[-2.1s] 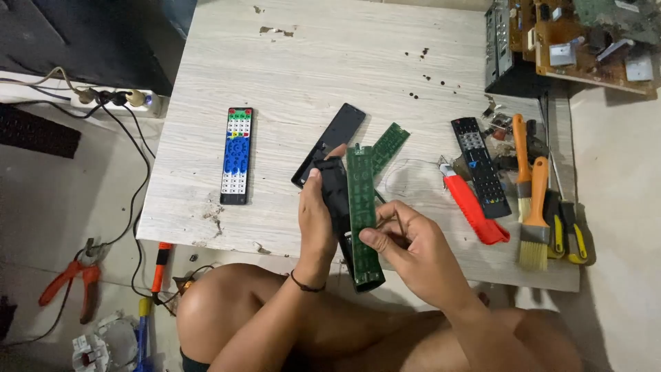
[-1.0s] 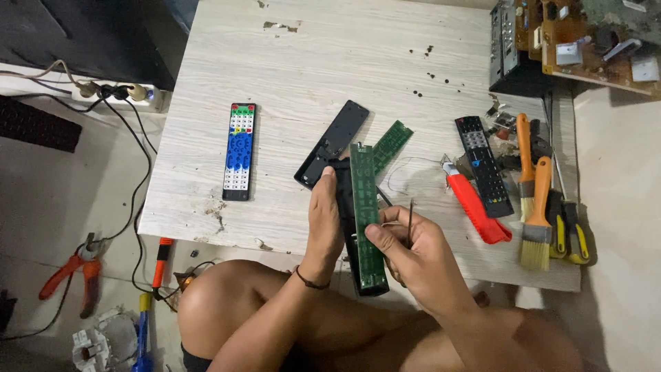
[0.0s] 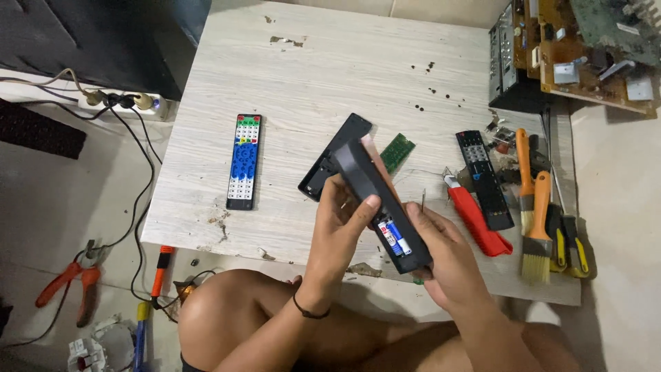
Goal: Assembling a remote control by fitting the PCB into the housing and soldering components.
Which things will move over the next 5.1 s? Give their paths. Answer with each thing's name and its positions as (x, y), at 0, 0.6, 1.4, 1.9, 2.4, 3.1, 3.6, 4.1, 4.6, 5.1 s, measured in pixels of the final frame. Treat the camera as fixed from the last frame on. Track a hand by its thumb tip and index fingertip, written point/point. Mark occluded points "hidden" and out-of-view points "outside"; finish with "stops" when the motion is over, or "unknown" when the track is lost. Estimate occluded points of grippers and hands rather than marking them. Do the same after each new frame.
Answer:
black remote back housing: (380, 205) (356, 204) (352, 201) (345, 198) (344, 194) (349, 194) (353, 195) (356, 195) (351, 211) (353, 231)
long green circuit board with brown back: (383, 184) (369, 185) (369, 187) (361, 187) (357, 180) (361, 181) (365, 181) (365, 173) (360, 187) (362, 201)
blue and white battery: (399, 238) (373, 239) hidden hidden (392, 219) hidden hidden hidden hidden hidden
blue and white battery: (389, 240) (365, 240) (362, 242) (357, 223) (363, 226) (362, 226) (365, 228) (369, 218) (367, 233) hidden
small green-handled screwdriver: (421, 222) (391, 218) hidden hidden hidden hidden hidden hidden hidden hidden
left hand: (374, 203)/(365, 181) (357, 195)/(358, 179) (362, 200)/(357, 175) (352, 191)/(352, 178) (347, 184)/(341, 166) (355, 183)/(348, 170) (362, 189)/(355, 177) (362, 190)/(348, 162) (359, 203)/(338, 175) (363, 219)/(338, 189)
right hand: (417, 209)/(397, 215) (382, 239)/(379, 226) (379, 252)/(371, 231) (359, 255)/(370, 244) (390, 226)/(393, 211) (380, 251)/(371, 221) (374, 244)/(377, 231) (363, 232)/(373, 234) (369, 250)/(375, 258) (381, 265)/(394, 257)

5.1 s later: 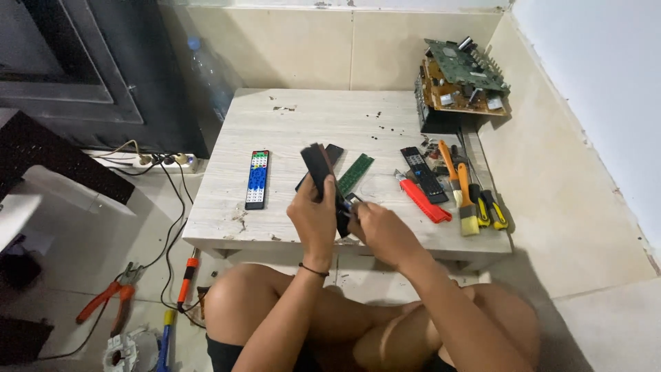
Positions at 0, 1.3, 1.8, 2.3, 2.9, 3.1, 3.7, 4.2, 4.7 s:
long green circuit board with brown back: (329, 170) (322, 171) (311, 168) (312, 167) (317, 167) (315, 168) (317, 167) (323, 174) (342, 189)
blue and white battery: hidden (396, 198) hidden hidden hidden (410, 208) hidden hidden (395, 185)
blue and white battery: hidden (380, 205) (380, 205) (380, 205) (393, 210) (407, 207) hidden hidden (394, 191)
small green-handled screwdriver: hidden (400, 186) (406, 196) (408, 200) (394, 202) (410, 200) (385, 184) (380, 184) (380, 176)
left hand: (330, 179)/(316, 167) (328, 177)/(316, 175) (318, 173)/(306, 171) (319, 174)/(307, 170) (323, 175)/(310, 170) (320, 175)/(308, 169) (321, 175)/(311, 166) (322, 178)/(321, 169) (343, 188)/(338, 169)
right hand: (349, 223)/(360, 223) (393, 209)/(394, 195) (411, 217)/(406, 220) (413, 226)/(416, 225) (392, 219)/(395, 212) (412, 221)/(419, 214) (395, 212)/(388, 193) (382, 207)/(383, 199) (349, 219)/(345, 216)

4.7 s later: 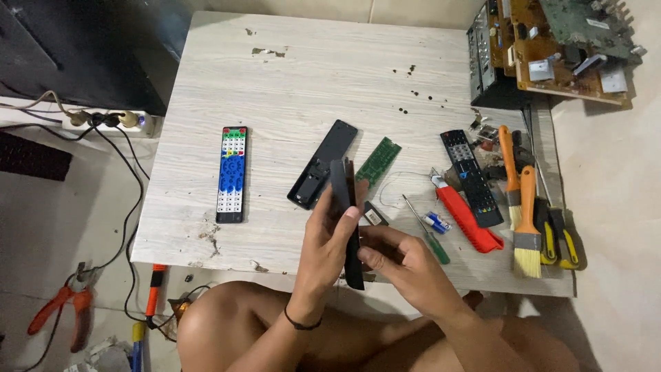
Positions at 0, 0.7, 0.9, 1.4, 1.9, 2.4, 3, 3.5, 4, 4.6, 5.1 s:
black remote back housing: (347, 222) (347, 220) (347, 220) (349, 219) (343, 217) (313, 205) (286, 184) (280, 177) (275, 191) stops
long green circuit board with brown back: (353, 207) (366, 212) (367, 210) (363, 212) (372, 211) (399, 196) (401, 206) (400, 207) (401, 196) (334, 211) (334, 212)
left hand: (355, 213)/(349, 177) (358, 215)/(351, 174) (349, 212)/(345, 171) (360, 218)/(353, 175) (340, 207)/(343, 169) (303, 189)/(325, 178) (306, 185)/(277, 163) (292, 184)/(271, 156) (316, 182)/(309, 160) (347, 213)/(353, 179) (346, 216)/(354, 185)
right hand: (362, 254)/(354, 240) (367, 254)/(363, 235) (370, 248)/(363, 231) (366, 253)/(365, 227) (374, 247)/(367, 227) (410, 225)/(390, 213) (414, 235)/(388, 224) (401, 257)/(386, 231) (390, 253)/(383, 226) (387, 257)/(393, 211) (393, 258)/(392, 223)

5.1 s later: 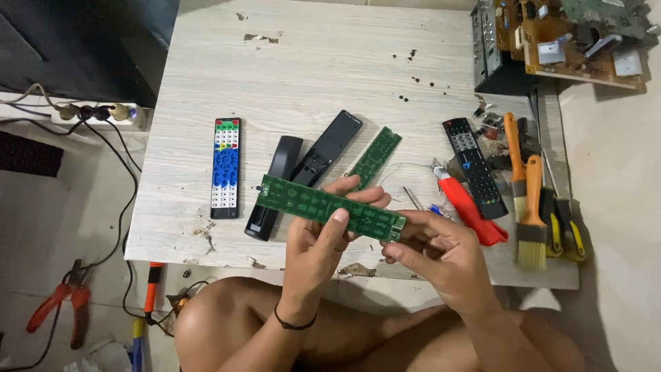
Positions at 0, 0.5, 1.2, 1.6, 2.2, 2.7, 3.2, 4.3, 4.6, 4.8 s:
long green circuit board with brown back: (332, 208) (333, 210) (345, 213) (339, 219) (336, 222) (377, 195) (377, 187) (364, 202) (368, 199) (375, 190)
orange and black soldering iron: (154, 276) (154, 276) (154, 276) (154, 276) (154, 276) (154, 276) (141, 264) (60, 255) (185, 163) (293, 158)
left hand: (344, 212)/(353, 179) (345, 216)/(359, 191) (353, 224)/(372, 205) (310, 205)/(348, 192) (290, 186)/(336, 184) (275, 251)/(287, 212) (136, 281)/(127, 271) (102, 274)/(102, 265) (209, 201)/(221, 184) (280, 190)/(318, 174)
right hand: (394, 255)/(393, 218) (396, 254)/(392, 224) (398, 246)/(394, 233) (399, 249)/(395, 245) (402, 256)/(386, 237) (397, 231)/(390, 226) (396, 222)/(388, 218) (378, 242)/(372, 225) (385, 242)/(380, 225) (391, 231)/(386, 215)

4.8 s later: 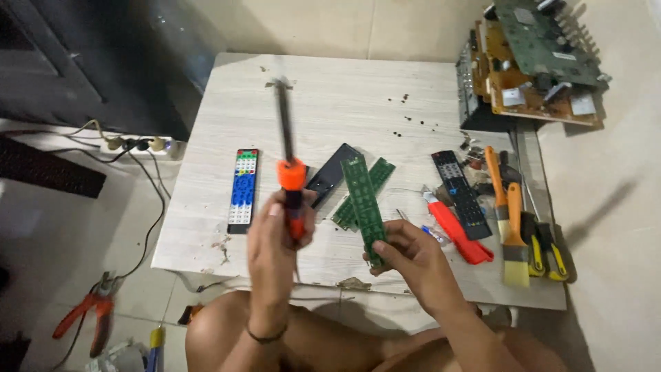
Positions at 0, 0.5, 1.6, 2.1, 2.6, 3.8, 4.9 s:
long green circuit board with brown back: (365, 212) (357, 189) (320, 186) (319, 193) (324, 212) (320, 203) (317, 206)
orange and black soldering iron: (292, 181) (360, 222) (393, 213) (414, 210) (419, 225) (406, 242) (405, 245)
left hand: (279, 204)/(311, 193) (347, 225)/(353, 214) (327, 209)/(327, 207) (324, 212)/(320, 210) (327, 214)/(335, 194) (324, 205)/(337, 213) (322, 207)/(333, 214)
right hand: (378, 248)/(375, 234) (376, 238)/(374, 221) (379, 237)/(373, 212) (415, 239)/(401, 220) (421, 246)/(416, 228) (408, 261)/(416, 239) (407, 264)/(413, 243)

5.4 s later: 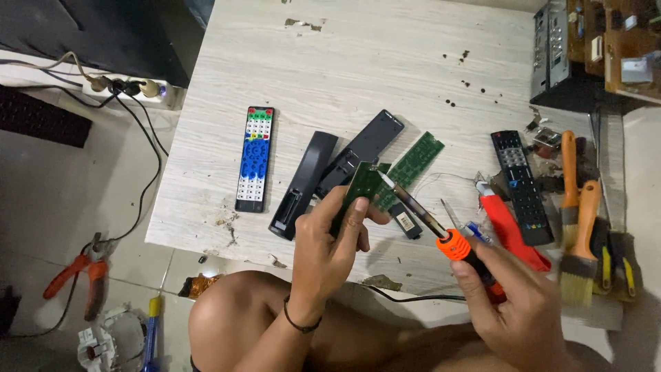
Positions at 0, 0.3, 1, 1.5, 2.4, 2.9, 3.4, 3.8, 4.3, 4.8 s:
orange and black soldering iron: (454, 246) (457, 248) (460, 254) (461, 253) (466, 254) stops
left hand: (366, 202)/(377, 193) (365, 204)/(375, 191) (360, 205)/(371, 202) (363, 208)/(370, 184) (364, 206)/(371, 198) (360, 207)/(370, 207) (360, 208)/(367, 213) (359, 208)/(366, 209) (358, 205)/(366, 215) (360, 208)/(366, 217)
right hand: (461, 271)/(471, 246) (465, 275)/(473, 245) (467, 279)/(479, 251) (467, 276)/(476, 248) (473, 274)/(485, 243) (477, 275)/(488, 251) stops

